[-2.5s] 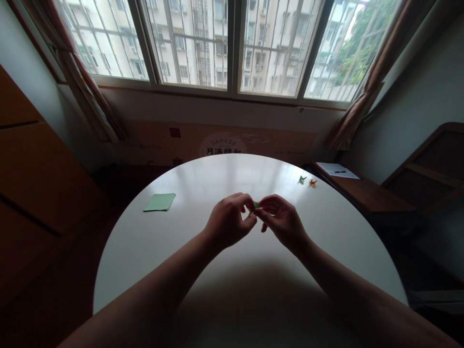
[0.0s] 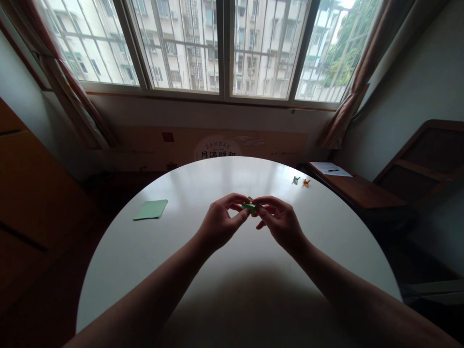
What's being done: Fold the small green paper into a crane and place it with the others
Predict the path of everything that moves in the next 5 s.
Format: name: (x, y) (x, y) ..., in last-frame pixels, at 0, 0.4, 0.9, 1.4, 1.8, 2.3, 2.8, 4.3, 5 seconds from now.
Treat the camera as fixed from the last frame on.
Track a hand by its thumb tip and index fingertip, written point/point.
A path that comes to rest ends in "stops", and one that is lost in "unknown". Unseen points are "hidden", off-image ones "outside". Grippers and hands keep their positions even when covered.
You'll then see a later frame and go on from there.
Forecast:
partly folded green origami paper: (249, 207) (249, 207) (246, 206) (244, 207) (249, 207) (248, 208) (248, 208) (253, 214) (260, 214)
left hand: (250, 212)/(251, 205) (248, 210)/(250, 205) (252, 207)/(245, 203) (251, 205)/(245, 206) (248, 198)/(252, 202) (252, 203)/(250, 203) (252, 205)/(243, 206) (247, 209)/(251, 208) (256, 214)/(256, 211)
right hand: (254, 208)/(252, 206) (249, 215)/(252, 202) (255, 207)/(249, 202) (252, 211)/(248, 207) (255, 207)/(250, 206) (254, 212)/(249, 210) (253, 210)/(247, 206) (252, 221)/(247, 201) (256, 213)/(257, 202)

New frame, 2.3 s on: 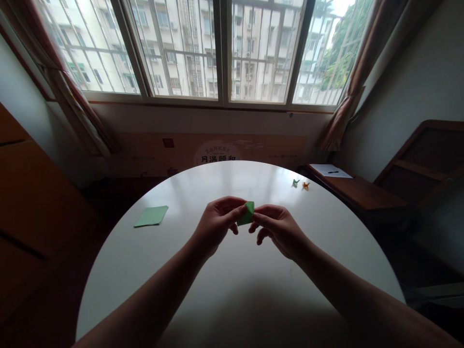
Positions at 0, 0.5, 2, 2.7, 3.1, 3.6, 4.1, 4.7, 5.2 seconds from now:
partly folded green origami paper: (247, 213) (247, 213) (252, 219) (259, 218) (257, 217) stops
left hand: (250, 208)/(248, 208) (251, 210)/(242, 211) (246, 214)/(250, 213) (255, 219)/(255, 216) (253, 216)/(252, 215) (249, 213)/(251, 214) (247, 209)/(246, 214) (257, 220)/(254, 210) (245, 213)/(249, 209)
right hand: (253, 217)/(248, 215) (252, 215)/(246, 211) (252, 226)/(246, 206) (255, 218)/(256, 206) (256, 219)/(255, 206) (259, 219)/(254, 206) (258, 220)/(255, 207) (254, 218)/(256, 210) (255, 219)/(255, 212)

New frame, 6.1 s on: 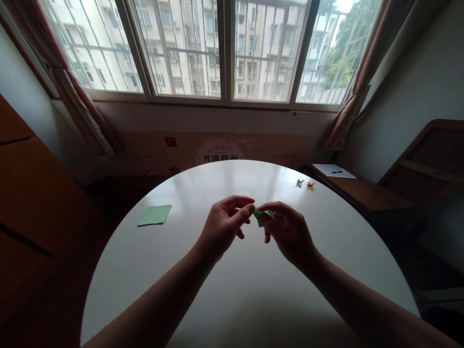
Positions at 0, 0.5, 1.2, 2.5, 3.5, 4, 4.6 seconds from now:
left hand: (258, 208)/(256, 206) (256, 207)/(255, 209) (255, 209)/(246, 205) (257, 215)/(255, 212) (260, 216)/(258, 212) (259, 217)/(254, 214) (258, 213)/(256, 215)

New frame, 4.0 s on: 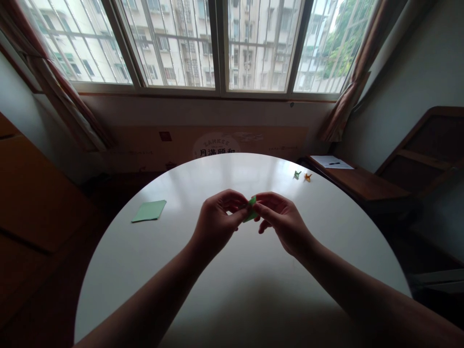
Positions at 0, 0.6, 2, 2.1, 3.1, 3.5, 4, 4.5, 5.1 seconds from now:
partly folded green origami paper: (252, 209) (252, 209) (252, 220) (253, 219) (262, 210) stops
left hand: (252, 210)/(248, 207) (252, 206)/(250, 209) (247, 214)/(250, 212) (247, 214)/(250, 211) (251, 210)/(253, 216) (240, 197)/(242, 206) (251, 207)/(252, 211) (242, 202)/(244, 212) (247, 203)/(250, 213)
right hand: (254, 208)/(252, 202) (253, 207)/(250, 206) (248, 215)/(249, 216) (249, 214)/(250, 214) (256, 213)/(256, 210) (259, 210)/(259, 207) (256, 211)/(255, 207) stops

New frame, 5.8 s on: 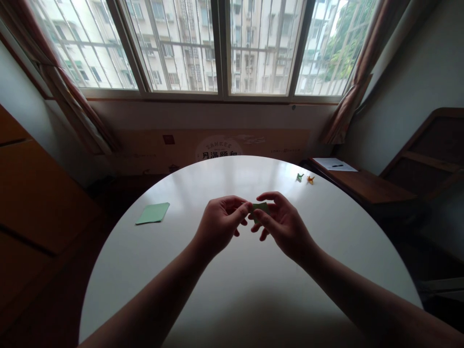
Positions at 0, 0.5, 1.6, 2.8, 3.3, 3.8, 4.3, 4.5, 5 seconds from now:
partly folded green origami paper: (257, 209) (254, 209) (254, 210) (261, 233) (259, 240) stops
left hand: (254, 206)/(253, 211) (255, 206)/(252, 210) (257, 209)/(247, 209) (248, 233)/(257, 235) (250, 235)/(257, 239) (251, 244)/(261, 244) (252, 243)/(264, 243) (251, 244)/(265, 245) (254, 245)/(268, 246)
right hand: (255, 214)/(257, 203) (256, 210)/(252, 211) (255, 213)/(256, 219) (265, 232)/(270, 240) (264, 239)/(277, 244) (266, 243)/(274, 244) (267, 243)/(262, 246) stops

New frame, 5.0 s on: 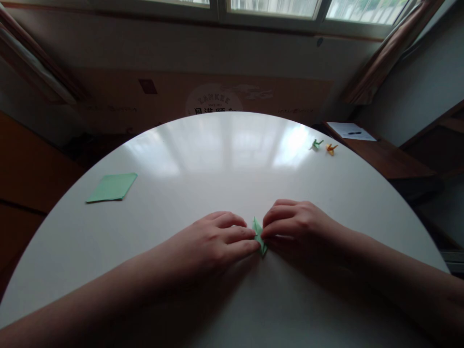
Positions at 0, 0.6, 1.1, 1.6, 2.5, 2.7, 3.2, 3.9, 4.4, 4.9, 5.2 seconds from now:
left hand: (247, 253)/(268, 252) (245, 258)/(268, 253) (245, 254)/(268, 248) (249, 250)/(265, 243) (241, 250)/(262, 240) (246, 255)/(259, 250) (239, 259)/(263, 258) (240, 258)/(265, 250) (247, 262)/(265, 252) (246, 268)/(261, 254) (252, 276)/(265, 256)
right hand: (266, 242)/(262, 245) (267, 238)/(264, 242) (268, 234)/(258, 230) (267, 233)/(253, 227) (267, 240)/(254, 245) (266, 240)/(257, 245) (266, 239)/(256, 244) (271, 235)/(263, 240) (269, 241)/(264, 249) (265, 240)/(256, 243) (270, 247)/(267, 256)

